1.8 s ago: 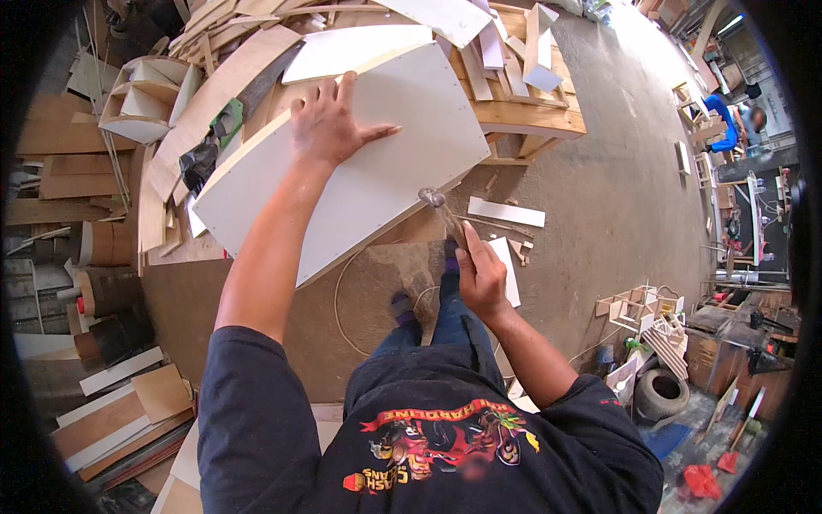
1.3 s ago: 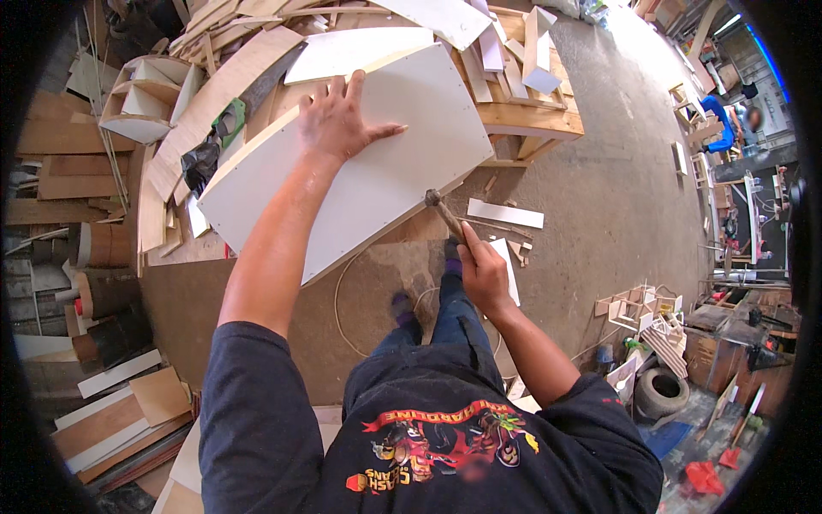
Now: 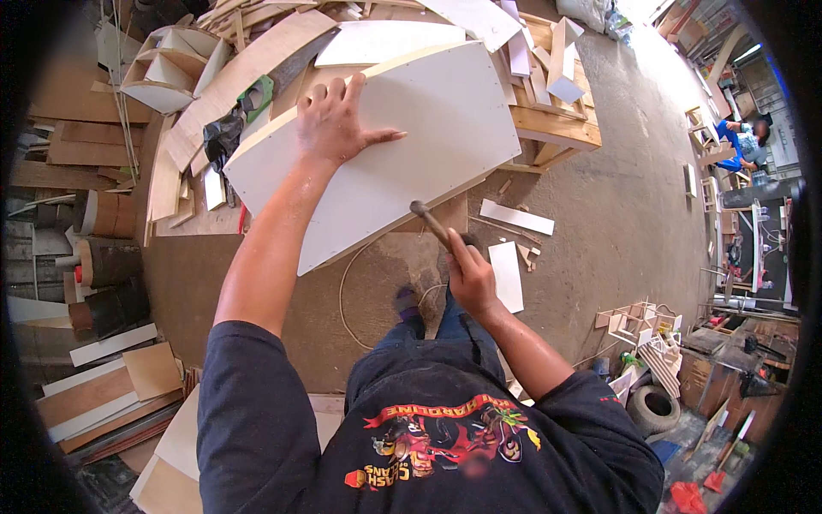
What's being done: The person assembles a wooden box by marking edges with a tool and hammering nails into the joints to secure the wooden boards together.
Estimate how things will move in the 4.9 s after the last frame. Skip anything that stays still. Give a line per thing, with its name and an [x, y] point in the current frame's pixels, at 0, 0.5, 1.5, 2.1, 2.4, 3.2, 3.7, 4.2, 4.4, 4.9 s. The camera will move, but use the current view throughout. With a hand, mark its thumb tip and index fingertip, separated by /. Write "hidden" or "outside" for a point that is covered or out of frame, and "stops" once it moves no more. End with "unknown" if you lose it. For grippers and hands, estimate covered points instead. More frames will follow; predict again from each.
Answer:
hammer with wooden handle: [433, 224] [438, 228] [394, 245] [392, 253] [370, 259] [363, 255] [358, 275] [350, 274] [351, 280] [334, 278]
left hand: [397, 138]/[359, 81] [398, 137]/[359, 79] [345, 160]/[300, 105] [344, 161]/[298, 109] [313, 177]/[266, 128] stops
right hand: [454, 257]/[457, 231] [455, 259]/[458, 234] [421, 275]/[416, 247] [421, 278]/[412, 254] [402, 283]/[390, 258] [395, 278]/[381, 251] [381, 297]/[385, 281] [375, 294]/[373, 280] [373, 296]/[371, 282] [358, 295]/[360, 281]

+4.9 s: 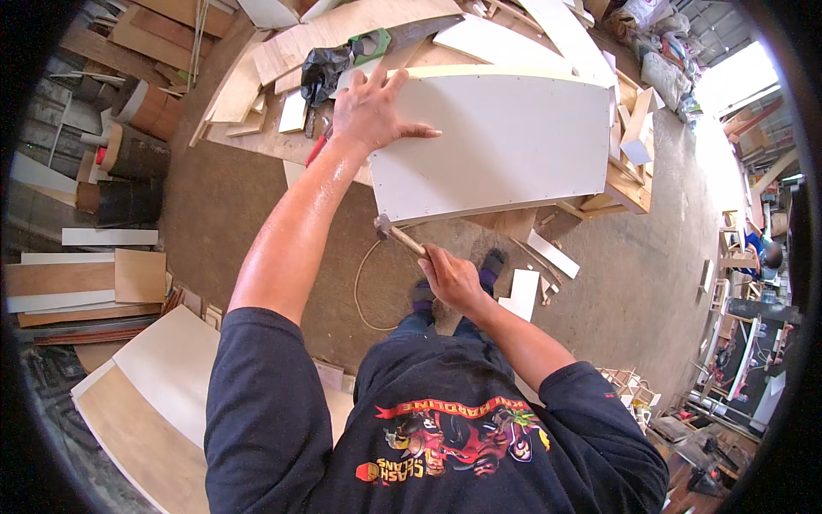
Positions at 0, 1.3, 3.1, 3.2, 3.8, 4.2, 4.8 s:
hammer with wooden handle: [402, 239] [399, 215] [405, 156] [400, 155] [408, 157] [405, 156] [350, 203]
left hand: [433, 135]/[403, 73] [435, 136]/[404, 77] [383, 79]/[397, 85] [384, 79]/[397, 85] [387, 87]/[400, 89] [391, 89]/[404, 89] [406, 95]/[408, 92]
right hand: [421, 264]/[427, 251] [414, 242]/[422, 227] [421, 182]/[425, 173] [420, 181]/[424, 173] [428, 186]/[434, 184] [421, 185]/[431, 184] [359, 236]/[375, 238]

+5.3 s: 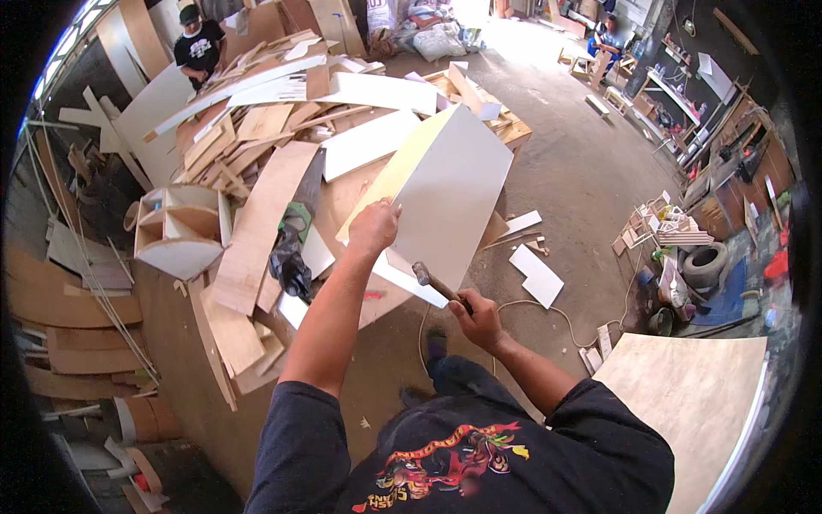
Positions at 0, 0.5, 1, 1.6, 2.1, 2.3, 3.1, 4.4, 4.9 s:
white house-shaped wooden box: [439, 195] [436, 203] [439, 211] [442, 205] [442, 205] [442, 205] [438, 203] [426, 202] [404, 182]
hammer with wooden handle: [438, 285] [462, 217] [490, 200] [389, 233] [290, 294] [285, 287] [296, 284] stops
left hand: [398, 207]/[388, 209] [438, 140]/[427, 144] [449, 108]/[438, 122] [329, 198]/[330, 208] [281, 307]/[296, 308] [282, 299]/[296, 300] [370, 277]/[367, 270] [331, 194]/[335, 201] [338, 95]/[334, 114]
right hand: [451, 302]/[455, 296] [468, 240]/[470, 240] [493, 222]/[493, 225] [405, 262]/[411, 249] [302, 306]/[310, 305] [295, 302]/[303, 299] [452, 188]/[465, 170] [502, 124]/[499, 131] [488, 197]/[491, 190]

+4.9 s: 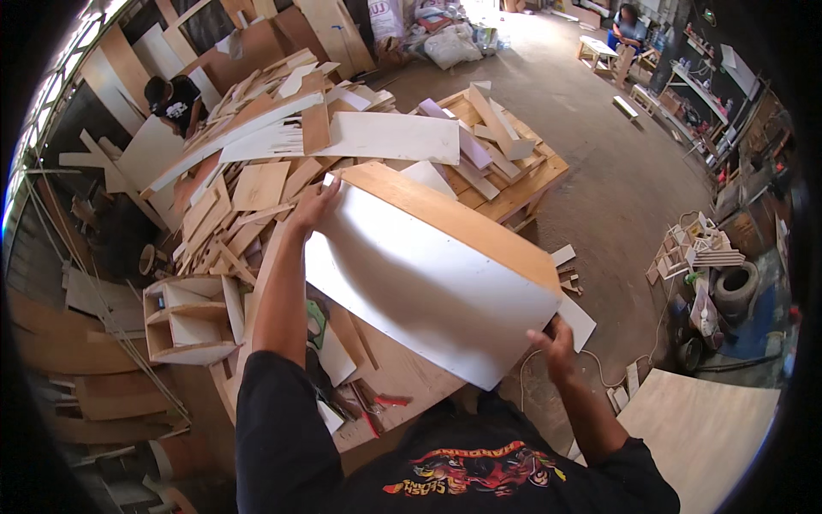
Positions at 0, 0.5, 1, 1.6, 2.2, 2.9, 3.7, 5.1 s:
white house-shaped wooden box: [430, 272] [434, 271] [428, 270] [406, 264] [392, 217] [370, 192] [358, 169] [351, 159]
left hand: [338, 179]/[338, 196] [384, 167]/[373, 165] [356, 196]/[329, 180] [398, 368]/[393, 361] [332, 272]/[337, 289] [284, 227]/[291, 225] [267, 181]/[280, 184] [258, 164]/[270, 170]
right hand: [530, 331]/[534, 308] [479, 367]/[496, 339] [509, 355]/[529, 319] [501, 316]/[506, 273] [457, 196]/[472, 163] [462, 179]/[460, 175] [445, 148]/[446, 151] [435, 132]/[439, 138]

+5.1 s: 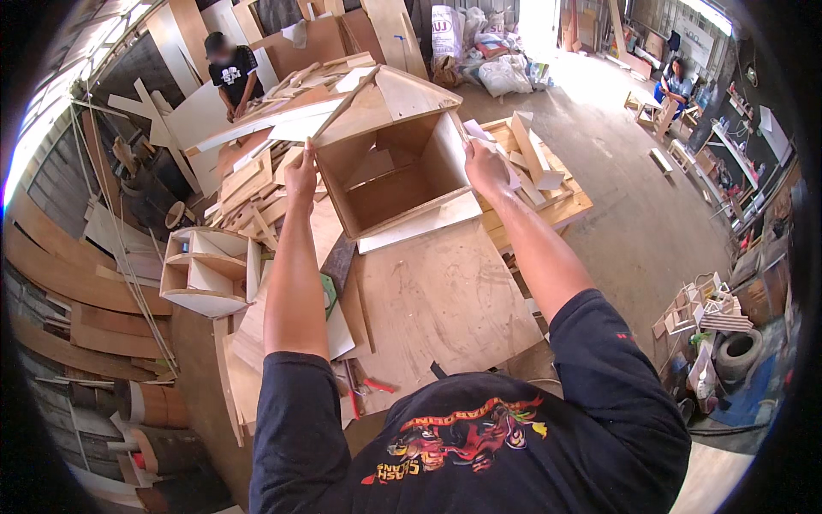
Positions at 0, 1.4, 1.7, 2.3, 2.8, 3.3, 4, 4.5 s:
white house-shaped wooden box: [389, 157] [390, 158] [395, 163] [398, 176] [404, 182] [406, 187] stops
left hand: [307, 140]/[316, 149] [307, 144]/[318, 158] [313, 151]/[327, 175] [319, 168]/[325, 180] [324, 179]/[334, 187] [327, 187]/[331, 189] [326, 189]/[336, 201] [325, 191]/[334, 202]
right hand: [466, 143]/[470, 150] [467, 145]/[471, 152] [472, 154]/[476, 162] [476, 168]/[479, 174] [480, 179]/[481, 182] [484, 193]/[487, 187] [465, 145]/[477, 126] [456, 148]/[468, 127]

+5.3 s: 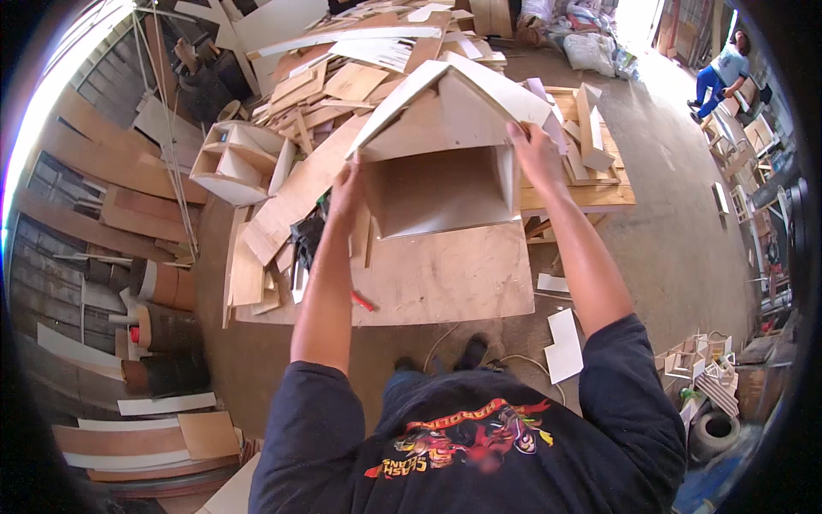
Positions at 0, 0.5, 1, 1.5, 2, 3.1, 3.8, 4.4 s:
white house-shaped wooden box: [443, 152] [447, 175] [447, 185] [443, 191] stops
hammer with wooden handle: [294, 270] [294, 270] [294, 270] [294, 270] [294, 270] [299, 268] [336, 273] [300, 294]
short metal hand tool: hidden [341, 280] [341, 280] [341, 280] [341, 280] [301, 263] [338, 283] [358, 270]
left hand: [354, 156]/[367, 162] [389, 251]/[397, 242] [399, 268]/[404, 261] [362, 305]/[363, 302] [320, 297]/[317, 296] [309, 296]/[309, 298] [343, 265]/[363, 280] [310, 289]/[302, 296]
right hand: [511, 124]/[519, 129] [531, 244]/[541, 223] [533, 265]/[540, 242] [458, 301]/[475, 289] [350, 302]/[351, 283] [298, 269]/[309, 274] [343, 288]/[357, 284] [356, 275]/[368, 276]

